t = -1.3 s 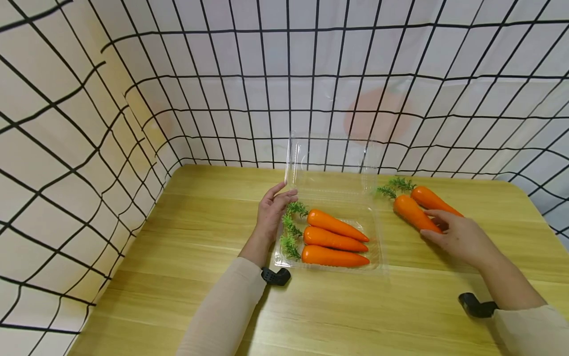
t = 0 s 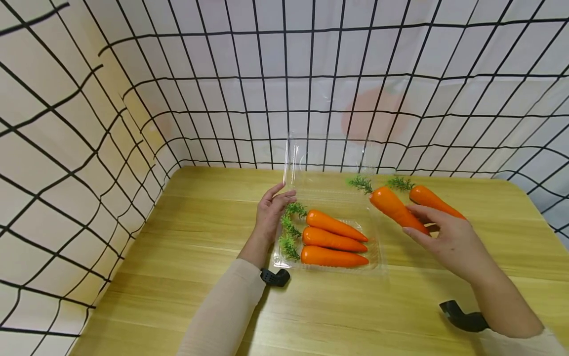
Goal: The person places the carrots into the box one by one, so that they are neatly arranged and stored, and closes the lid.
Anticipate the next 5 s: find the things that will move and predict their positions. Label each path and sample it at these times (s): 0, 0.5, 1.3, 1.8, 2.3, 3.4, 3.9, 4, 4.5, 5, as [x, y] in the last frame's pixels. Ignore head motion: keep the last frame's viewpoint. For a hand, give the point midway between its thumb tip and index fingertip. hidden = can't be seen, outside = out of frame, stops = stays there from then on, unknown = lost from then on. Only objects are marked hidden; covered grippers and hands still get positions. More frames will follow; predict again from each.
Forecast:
orange toy carrot with green leaves: [395, 209] [366, 217] [332, 233] [327, 237] stops
right hand: [407, 217] [380, 226] [347, 235] [341, 242] [341, 244] [360, 230] [391, 214] [398, 212] [431, 207] [447, 204]

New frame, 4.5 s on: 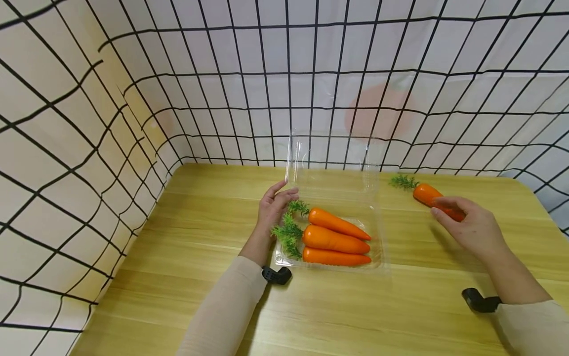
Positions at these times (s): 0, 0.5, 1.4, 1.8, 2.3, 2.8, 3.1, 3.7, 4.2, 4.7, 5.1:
orange toy carrot with green leaves: [434, 199] [438, 202] [435, 202] [434, 193] [423, 185] [400, 191] [383, 200] [357, 209] [341, 221] [335, 222] [337, 225]
right hand: [436, 206] [452, 203] [449, 210] [446, 203] [434, 197] [413, 202] [399, 211] [373, 220] [359, 226] [352, 228] [363, 214]

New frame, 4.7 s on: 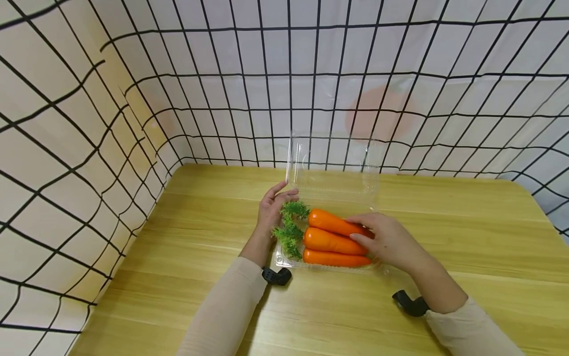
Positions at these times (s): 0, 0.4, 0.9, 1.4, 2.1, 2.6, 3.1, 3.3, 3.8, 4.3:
orange toy carrot with green leaves: [333, 242] [333, 242] [333, 242] [333, 242] [333, 242] [334, 235] [336, 226] stops
orange toy carrot with green leaves: [335, 223] [337, 226] [337, 226] [337, 226] [337, 226] [338, 219] [339, 210] stops
clear plastic box with hinged lid: [333, 214] [333, 214] [332, 214] [332, 215] [333, 216] [335, 206] [337, 200] [337, 202] [336, 206] [337, 213]
right hand: [351, 229] [363, 215] [380, 195] [379, 198] [378, 199] [379, 193] [381, 187] stops

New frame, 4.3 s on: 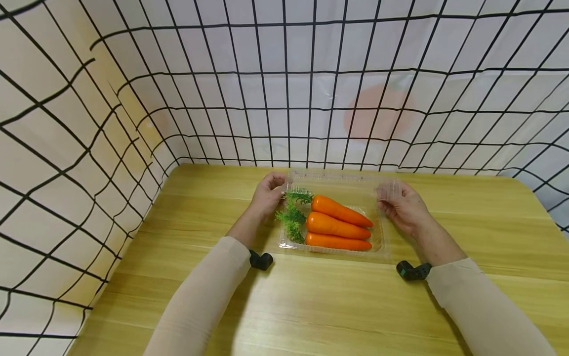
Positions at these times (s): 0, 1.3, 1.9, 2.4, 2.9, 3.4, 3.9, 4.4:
orange toy carrot with green leaves: [334, 226] [333, 232] [335, 220] [334, 202] stops
orange toy carrot with green leaves: [339, 211] [339, 214] [339, 205] [339, 188] stops
clear plastic box with hinged lid: [336, 213] [335, 221] [337, 211] [336, 195] stops
left hand: [292, 183] [289, 197] [286, 205] [287, 198] [288, 201] [287, 201] [290, 203] [292, 203]
right hand: [383, 188] [394, 206] [391, 212] [386, 205] [385, 209] [386, 210] stops

